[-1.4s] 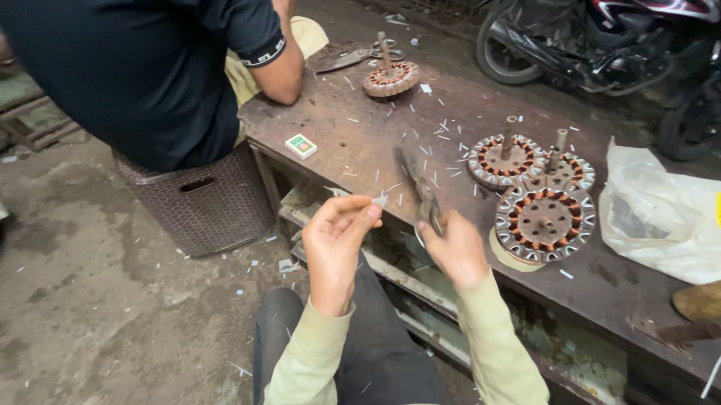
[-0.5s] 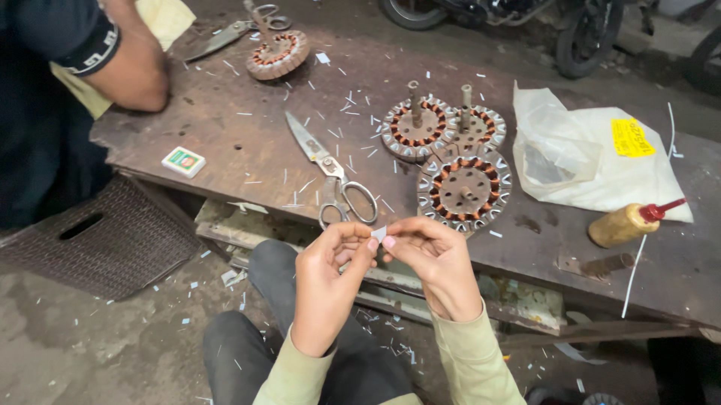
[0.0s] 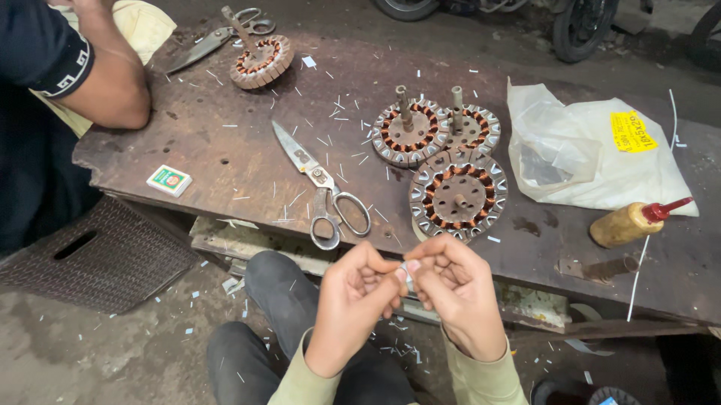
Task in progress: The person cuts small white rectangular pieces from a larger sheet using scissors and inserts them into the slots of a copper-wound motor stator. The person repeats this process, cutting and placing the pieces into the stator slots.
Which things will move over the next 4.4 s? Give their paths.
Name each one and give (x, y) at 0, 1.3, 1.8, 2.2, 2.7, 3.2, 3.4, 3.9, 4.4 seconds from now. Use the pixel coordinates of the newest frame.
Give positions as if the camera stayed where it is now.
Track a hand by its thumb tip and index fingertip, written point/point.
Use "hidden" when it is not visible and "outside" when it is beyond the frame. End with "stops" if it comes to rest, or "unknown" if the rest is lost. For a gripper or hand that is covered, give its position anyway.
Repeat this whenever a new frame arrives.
copper-wound motor stator: (458, 198) (448, 186) (448, 193) (456, 205) (473, 225) (457, 197) (453, 194) stops
small white paper piece: (406, 270) (456, 176) (466, 194) (474, 204) (485, 217) hidden hidden hidden hidden
left hand: (401, 274)/(392, 276) (443, 194)/(447, 158) (450, 203)/(452, 169) (459, 209)/(452, 183) (476, 241)/(468, 210) (461, 173)/(454, 162) (452, 168)/(447, 160) (516, 177)/(530, 150) (562, 167)/(566, 161)
right hand: (416, 272)/(411, 261) (457, 177)/(467, 176) (455, 203)/(477, 185) (476, 206)/(478, 187) (486, 233)/(503, 216) (470, 167)/(476, 155) (465, 158)/(469, 151) (534, 185)/(541, 176) (526, 222)/(533, 217)

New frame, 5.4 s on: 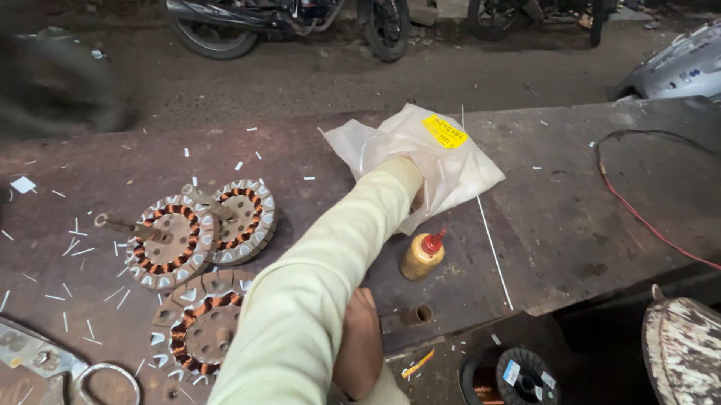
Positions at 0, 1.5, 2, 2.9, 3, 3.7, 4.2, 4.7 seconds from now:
large steel scissors: (47, 360) (47, 360) (114, 361) outside outside outside outside outside
white plastic bag with yellow label: (426, 158) (356, 205) stops
left hand: (416, 190)/(421, 180) outside outside outside outside outside outside outside
right hand: (308, 323)/(313, 295) outside outside outside outside outside outside outside

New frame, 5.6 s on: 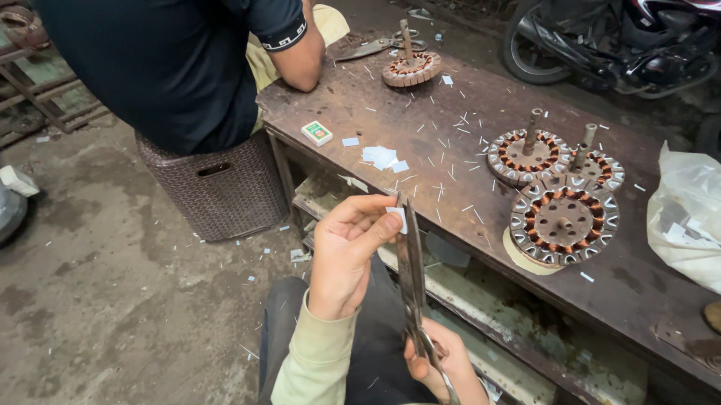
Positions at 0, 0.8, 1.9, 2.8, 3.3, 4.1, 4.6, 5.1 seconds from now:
large steel scissors: (413, 309) (426, 322) (419, 336) (421, 336) (432, 332) (450, 186) (443, 177) (443, 177)
small white paper piece: (397, 218) (395, 232) (408, 238) (410, 250) (411, 270) (408, 211) (444, 234) (472, 263)
left hand: (395, 221)/(392, 201) (413, 242)/(414, 221) (400, 244)/(402, 225) (406, 255)/(402, 231) (402, 272)/(397, 252) (402, 221)/(401, 208) (435, 241)/(438, 228) (463, 263)/(467, 255)
right hand: (416, 369)/(411, 352) (433, 333)/(415, 363) (429, 403)/(412, 381) (410, 400)/(414, 388) (431, 397)/(435, 388) (443, 213)/(456, 207) (455, 246)/(458, 230) (479, 264)/(480, 255)

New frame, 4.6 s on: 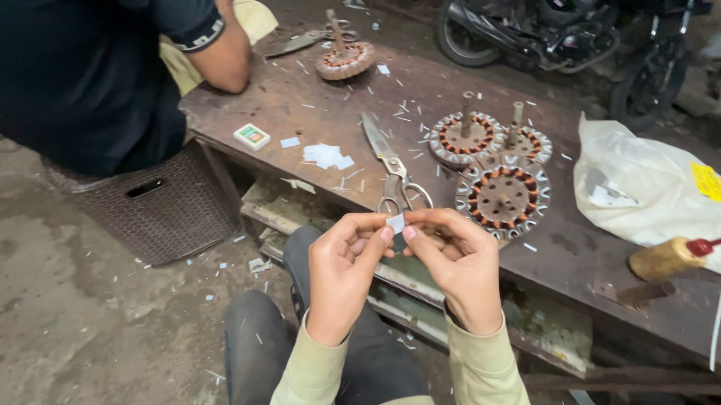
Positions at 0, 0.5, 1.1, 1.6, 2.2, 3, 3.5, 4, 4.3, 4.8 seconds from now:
copper-wound motor stator: (504, 198) (504, 198) (504, 198) (496, 183) (518, 195) (518, 214) (518, 236) (515, 232) (493, 199) (496, 193)
small white paper piece: (395, 224) (426, 248) (442, 256) (525, 158) (521, 190) (528, 210) (533, 224) (534, 213) hidden hidden
left hand: (387, 232)/(389, 219) (417, 250)/(420, 241) (435, 253)/(418, 249) (510, 163)/(503, 122) (504, 196)/(525, 159) (531, 214)/(532, 184) (522, 239)/(527, 206) (524, 229)/(524, 196) (518, 169)/(506, 158) (518, 160)/(506, 148)
right hand: (408, 234)/(408, 219) (432, 247)/(432, 239) (446, 265)/(448, 245) (522, 163)/(531, 161) (538, 191)/(547, 188) (542, 226)/(551, 207) (531, 247)/(553, 228) (535, 236)/(550, 217) (521, 176)/(529, 169) (526, 161)/(540, 150)

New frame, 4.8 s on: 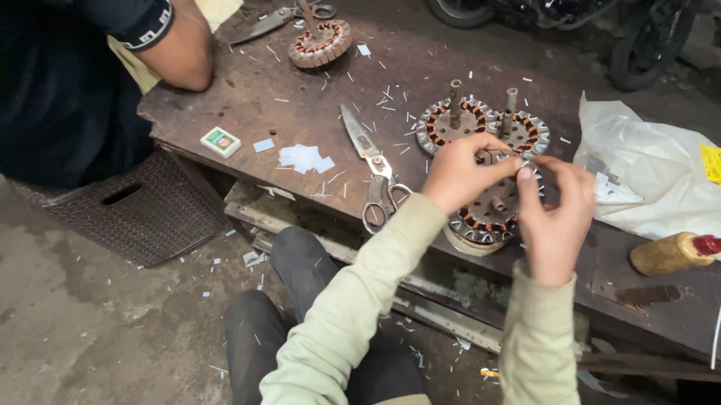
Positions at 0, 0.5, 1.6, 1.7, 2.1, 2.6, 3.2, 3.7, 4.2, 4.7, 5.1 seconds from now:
large steel scissors: (379, 166) (384, 174) (384, 272) (383, 269) (381, 270) (387, 281) (411, 310) (392, 336) (404, 333) (407, 329) (400, 334)
small white paper piece: hidden hidden (369, 226) (369, 228) (368, 229) (374, 243) (349, 231) (348, 251) (357, 279) (313, 283) (342, 267)
left hand: (518, 165)/(504, 150) (356, 204)/(344, 179) (372, 232)/(370, 219) (371, 234)/(371, 221) (370, 235)/(369, 223) (380, 248)/(378, 235) (367, 237)/(363, 218) (349, 262)/(341, 234) (355, 288)/(346, 261) (337, 293)/(320, 251) (351, 279)/(340, 253)
right hand: (527, 170)/(542, 157) (381, 228)/(400, 205) (362, 307)/(376, 299) (362, 302)/(379, 299) (365, 300)/(378, 305) (373, 312)/(383, 320) (391, 353)/(402, 355) outside/(401, 397) outside/(416, 395) (413, 352)/(404, 384) (406, 377)/(401, 387)

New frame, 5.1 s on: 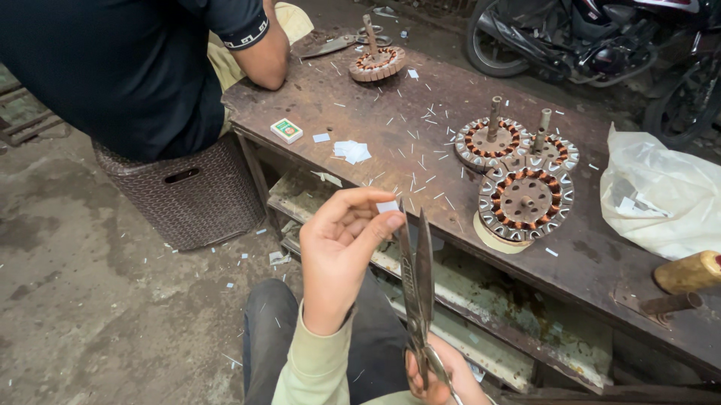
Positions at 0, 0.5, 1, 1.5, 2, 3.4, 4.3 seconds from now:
large steel scissors: (417, 317) (423, 311) (404, 318) (407, 309) (403, 301) (417, 163) (417, 163)
small white paper piece: (388, 207) (354, 199) (343, 202) (382, 224) (369, 214) (411, 209) (442, 214)
left hand: (394, 218)/(387, 196) (365, 211)/(355, 188) (356, 209)/(351, 191) (379, 228)/(370, 209) (360, 213)/(353, 199) (401, 225)/(401, 208) (427, 221)/(428, 211)
right hand: (419, 356)/(413, 367) (423, 347)/(417, 358) (413, 375)/(409, 371) (410, 357)/(407, 348) (406, 362)/(411, 360) (427, 215)/(422, 203) (450, 228)/(454, 213)

